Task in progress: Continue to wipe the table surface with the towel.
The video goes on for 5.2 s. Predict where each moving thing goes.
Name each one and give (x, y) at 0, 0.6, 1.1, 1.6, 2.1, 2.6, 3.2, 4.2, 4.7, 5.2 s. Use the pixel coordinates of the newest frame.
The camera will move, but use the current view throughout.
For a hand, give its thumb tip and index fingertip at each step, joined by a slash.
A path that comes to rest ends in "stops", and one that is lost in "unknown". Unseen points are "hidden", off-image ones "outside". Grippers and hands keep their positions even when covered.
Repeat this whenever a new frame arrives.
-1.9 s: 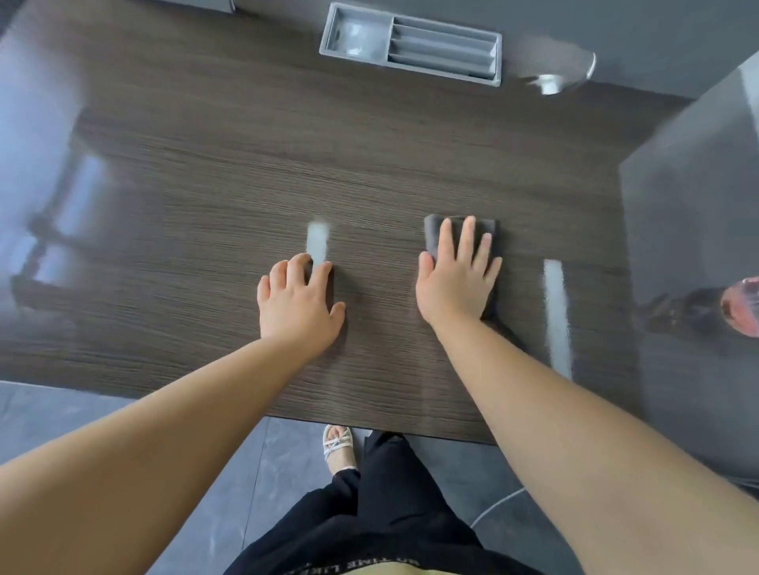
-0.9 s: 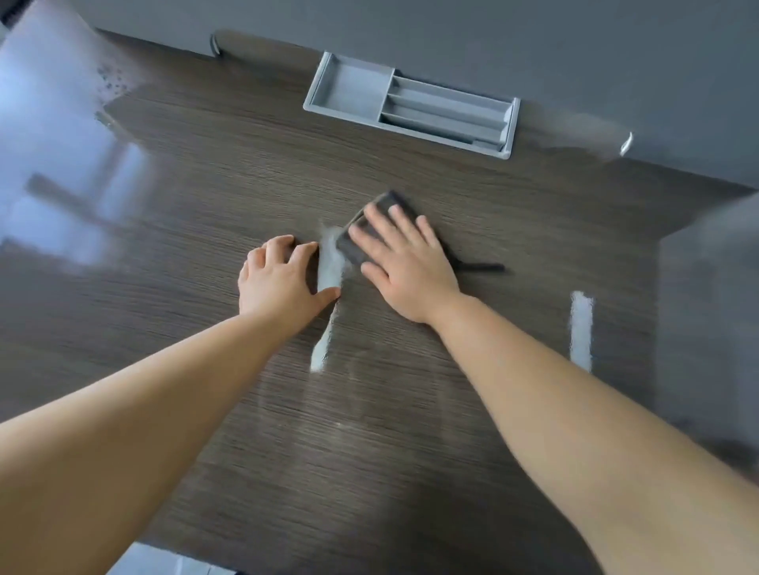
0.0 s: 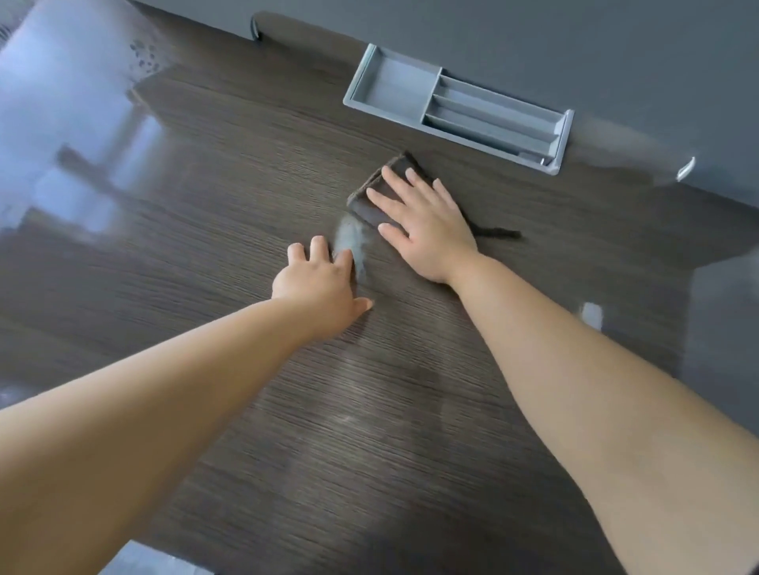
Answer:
dark gray folded towel: (398, 198) (407, 154) (359, 153) (289, 146) (237, 129) (263, 100) (279, 65) (150, 43) (153, 82) (187, 149)
left hand: (374, 295)/(344, 249) (245, 259)/(208, 189) (220, 255)/(200, 182) (196, 242)/(174, 156) (198, 243)/(177, 157) (198, 241)/(174, 154) (194, 229)/(177, 158) (58, 204)/(56, 160) (4, 205)/(21, 177) (14, 264)/(23, 226)
right hand: (381, 222)/(369, 187) (370, 158)/(396, 128) (323, 157)/(349, 126) (257, 156)/(275, 120) (212, 152)/(217, 113) (233, 118)/(245, 80) (245, 78)/(267, 48) (119, 53)/(132, 23) (117, 94)/(136, 60) (150, 155)/(177, 121)

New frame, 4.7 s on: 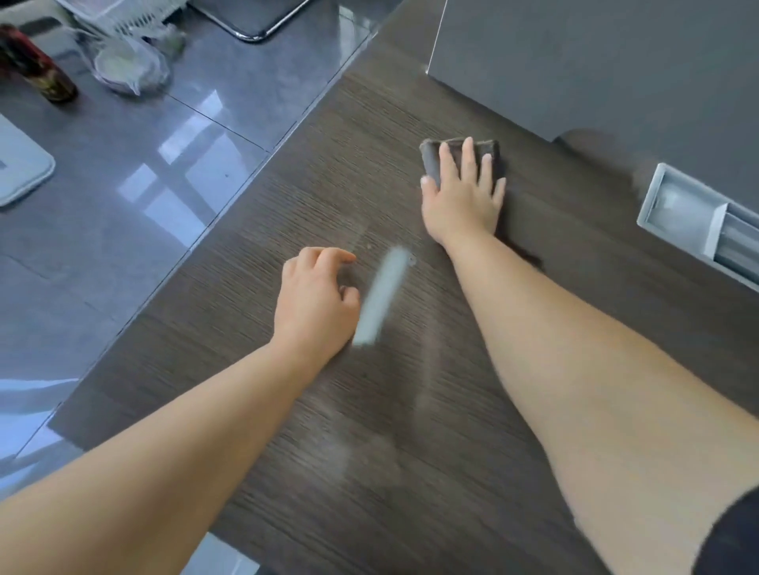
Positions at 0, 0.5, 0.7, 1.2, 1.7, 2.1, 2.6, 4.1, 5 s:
dark gray folded towel: (463, 170) (498, 248) (419, 338) (447, 415) (376, 453) (283, 409) (306, 517) outside (624, 555)
left hand: (339, 282)/(347, 251) (338, 345)/(338, 300) (353, 365)/(349, 319) (343, 417)/(340, 377) (252, 463)/(253, 416) (208, 480)/(216, 433) (200, 519)/(212, 468) outside (554, 549)/(549, 492)
right hand: (427, 175)/(445, 143) (461, 246)/(488, 215) (394, 374)/(388, 327) (425, 457)/(412, 401) (364, 500)/(342, 449) (244, 450)/(241, 392) (276, 572)/(271, 505) outside (571, 558)/(604, 507)

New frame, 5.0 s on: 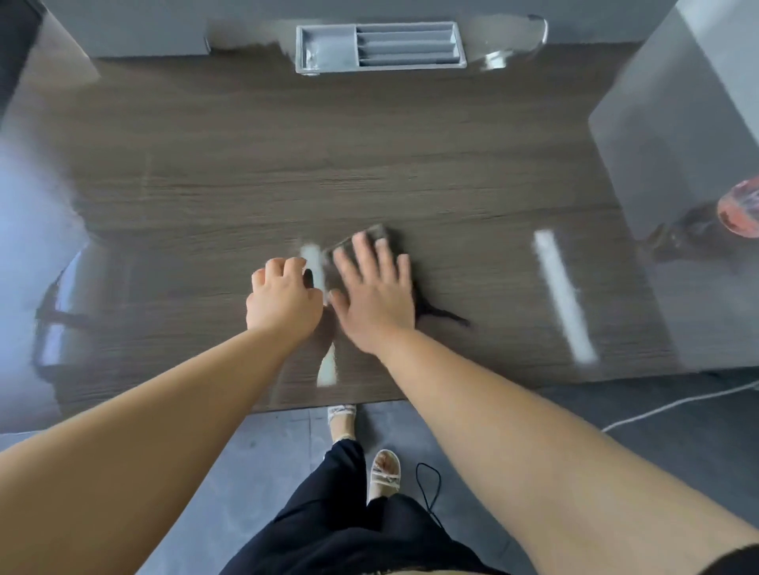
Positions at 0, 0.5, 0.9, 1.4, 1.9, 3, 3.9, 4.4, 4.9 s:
dark gray folded towel: (369, 266) (375, 198) (452, 154) (432, 107) (395, 89) (337, 60) (331, 46) (334, 59) (337, 59)
left hand: (307, 285)/(299, 260) (275, 215)/(273, 198) (279, 193)/(283, 178) (294, 169)/(294, 155) (324, 141)/(292, 101) (331, 130)/(297, 75) stops
right hand: (334, 288)/(341, 246) (341, 205)/(361, 176) (424, 149)/(447, 133) (407, 116)/(418, 91) (373, 101)/(376, 75) (316, 72)/(323, 53) (309, 55)/(318, 38) (312, 68)/(324, 48) (317, 72)/(315, 56)

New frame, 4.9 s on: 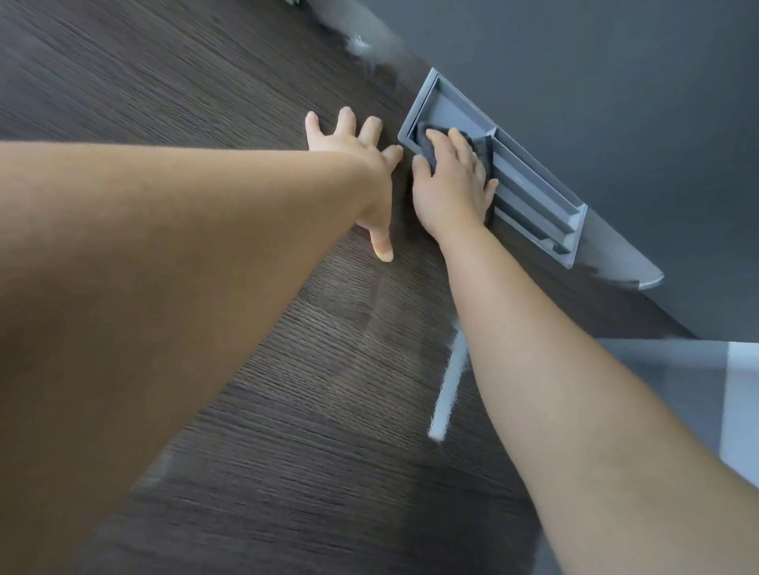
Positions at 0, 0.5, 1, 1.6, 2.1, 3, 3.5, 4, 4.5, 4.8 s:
dark gray folded towel: (455, 158) (455, 157) (479, 178) (484, 171) (495, 189) (544, 227) (559, 240) (572, 246) (547, 217) (547, 213)
left hand: (389, 260)/(394, 143) (391, 261)/(392, 150) (413, 270)/(415, 158) (415, 283)/(417, 163) (416, 284)/(419, 165) (453, 287)/(455, 169) (451, 289)/(452, 171) (471, 304)/(470, 182) stops
right hand: (423, 155)/(432, 126) (414, 159)/(414, 125) (445, 182)/(454, 153) (449, 168)/(462, 139) (463, 202)/(481, 163) (522, 221)/(535, 204) (534, 231)/(549, 216) (555, 246)/(571, 223) (524, 201)/(543, 183) (524, 197)/(537, 176)

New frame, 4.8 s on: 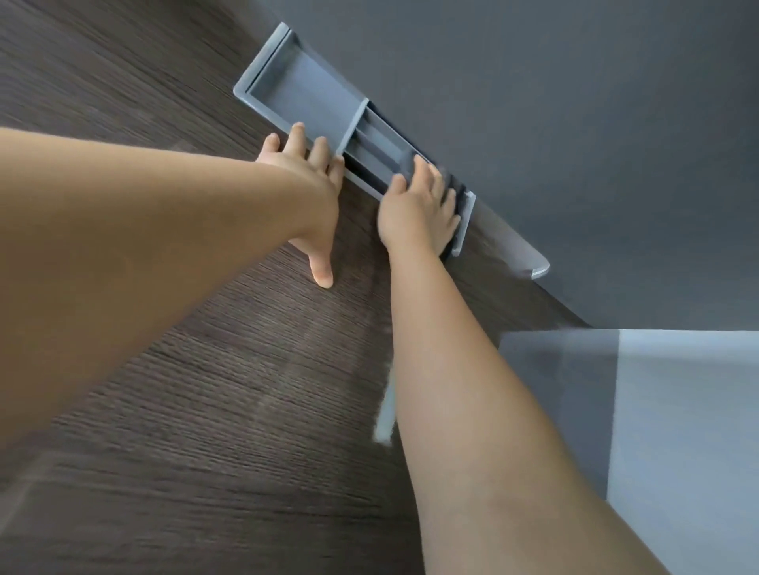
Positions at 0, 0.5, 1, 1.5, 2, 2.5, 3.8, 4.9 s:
dark gray folded towel: (432, 193) (454, 211) (459, 255) (339, 163) (353, 202) (470, 264) (403, 488) (373, 328)
left hand: (332, 287)/(334, 151) (332, 288)/(336, 152) (335, 285)/(330, 184) (260, 252)/(215, 163) (265, 278)/(250, 204) (330, 356)/(319, 270) outside/(110, 508) outside/(47, 533)
right hand: (404, 175)/(422, 153) (426, 197)/(447, 176) (426, 249)/(455, 226) (282, 153)/(317, 117) (311, 216)/(333, 170) (440, 257)/(465, 235) (365, 489)/(394, 440) (325, 320)/(362, 284)

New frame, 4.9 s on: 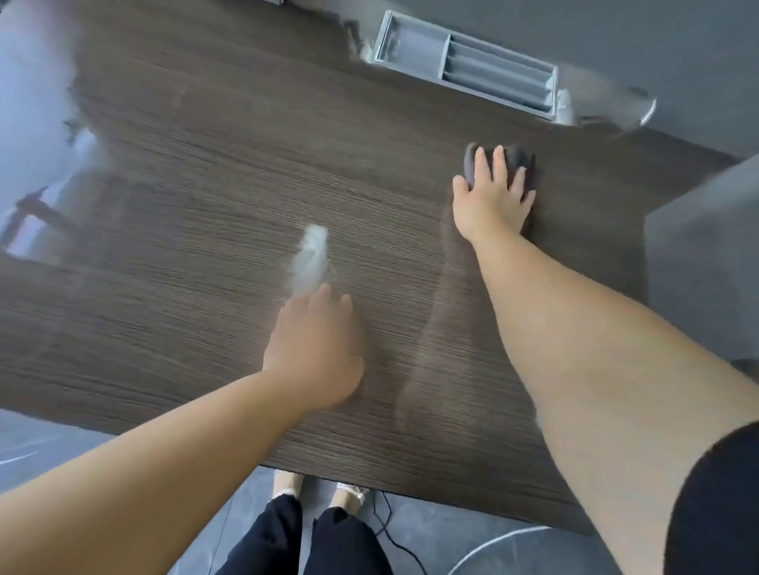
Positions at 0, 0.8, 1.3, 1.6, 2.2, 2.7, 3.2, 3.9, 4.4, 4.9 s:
dark gray folded towel: (498, 174) (434, 354) (584, 445) (684, 376) (715, 490) (639, 509) (586, 474) (455, 446) (458, 443) (399, 436)
left hand: (363, 347)/(349, 285) (379, 366)/(376, 319) (510, 459)/(504, 407) (552, 473)/(544, 420) (543, 486)/(542, 427) (525, 501)/(527, 435) (506, 477)/(514, 427) (377, 447)/(370, 397) (254, 428)/(233, 373) (102, 417)/(113, 366)
right hand: (462, 174)/(481, 149) (396, 390)/(400, 345) (541, 469)/(546, 424) (648, 376)/(658, 341) (674, 484)/(690, 447) (604, 554)/(609, 463) (550, 528)/(562, 460) (424, 501)/(429, 427) (427, 493)/(434, 429) (373, 484)/(373, 412)

